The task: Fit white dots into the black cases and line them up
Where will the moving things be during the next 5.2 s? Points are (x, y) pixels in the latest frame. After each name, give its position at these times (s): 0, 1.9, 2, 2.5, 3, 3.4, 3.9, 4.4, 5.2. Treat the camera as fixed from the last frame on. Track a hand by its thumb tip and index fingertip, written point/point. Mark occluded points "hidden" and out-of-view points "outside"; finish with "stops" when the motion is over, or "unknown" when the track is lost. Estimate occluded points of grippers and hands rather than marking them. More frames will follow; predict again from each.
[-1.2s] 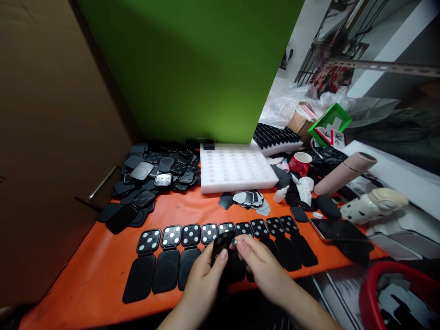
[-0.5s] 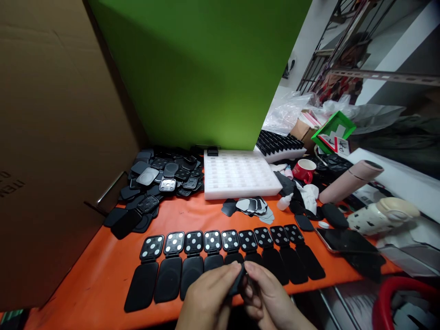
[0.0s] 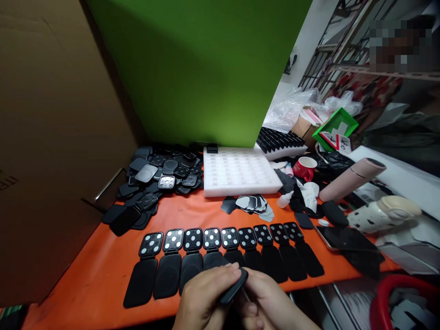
black hinged case with white dots: (234, 288) (219, 280) (220, 282) (217, 277) (221, 274) (226, 265) (219, 265) (234, 270) (246, 275)
thin silver stack of dot magnets: (246, 295) hidden hidden (245, 260) (245, 276) (249, 274) (266, 250) (296, 301) (293, 300)
left hand: (224, 292)/(243, 274) (220, 253)/(218, 243) (220, 254)/(218, 244) (219, 252)/(217, 243) (222, 257)/(217, 246) (232, 269)/(229, 256) (224, 267)/(223, 257) (241, 271)/(237, 257) (252, 278)/(248, 264)
right hand: (235, 267)/(233, 284) (311, 95)/(319, 78) (299, 111)/(308, 92) (233, 261)/(225, 254) (231, 280)/(234, 285) (238, 273)/(236, 274) (269, 251)/(258, 252) (306, 306)/(294, 313) (304, 288)/(300, 295)

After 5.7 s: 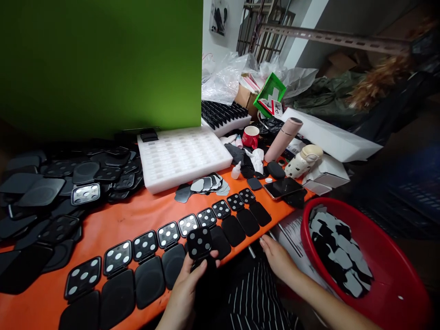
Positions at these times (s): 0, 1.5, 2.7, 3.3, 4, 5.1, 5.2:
black hinged case with white dots: (202, 259) (212, 265) (204, 253) (191, 263) (208, 277) (225, 259) (225, 258)
small white glue bottle: (236, 171) (236, 171) (236, 171) (236, 171) (238, 178) (232, 222) (231, 222)
left hand: (207, 259)/(207, 248) (217, 266)/(219, 255) (203, 266)/(201, 251) (196, 263)/(197, 250) (221, 279)/(220, 268) (224, 259)/(235, 263) (224, 259)/(235, 264)
right hand: (262, 241)/(258, 246) (256, 263)/(252, 260) (211, 258)/(207, 250) (226, 225)/(220, 223) (239, 171)/(238, 172) (224, 216)/(224, 218) (222, 217)/(223, 220)

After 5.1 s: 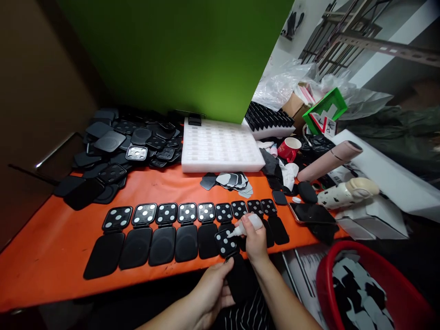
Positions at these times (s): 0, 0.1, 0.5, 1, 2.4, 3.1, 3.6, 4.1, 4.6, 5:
black hinged case with white dots: (233, 257) (233, 256) (232, 256) (232, 255) (232, 256) (233, 256) (232, 257) (225, 253) (224, 246) (225, 246)
small white glue bottle: (249, 225) (248, 224) (244, 225) (244, 225) (243, 228) (243, 229) (244, 235) (254, 224) (247, 223) (248, 223)
left hand: (233, 257)/(242, 265) (233, 257)/(242, 266) (234, 257)/(242, 267) (234, 257)/(242, 267) (233, 258)/(242, 268) (233, 258)/(242, 267) (234, 258)/(241, 267) (224, 254)/(236, 265) (226, 262)/(232, 265) (221, 285)/(222, 290)
right hand: (245, 216)/(243, 218) (243, 216)/(242, 219) (240, 217)/(239, 219) (239, 218)/(237, 220) (239, 220)/(236, 222) (239, 222)/(236, 223) (235, 231)/(233, 230) (258, 213)/(253, 216) (249, 212)/(243, 219) (251, 211)/(243, 218)

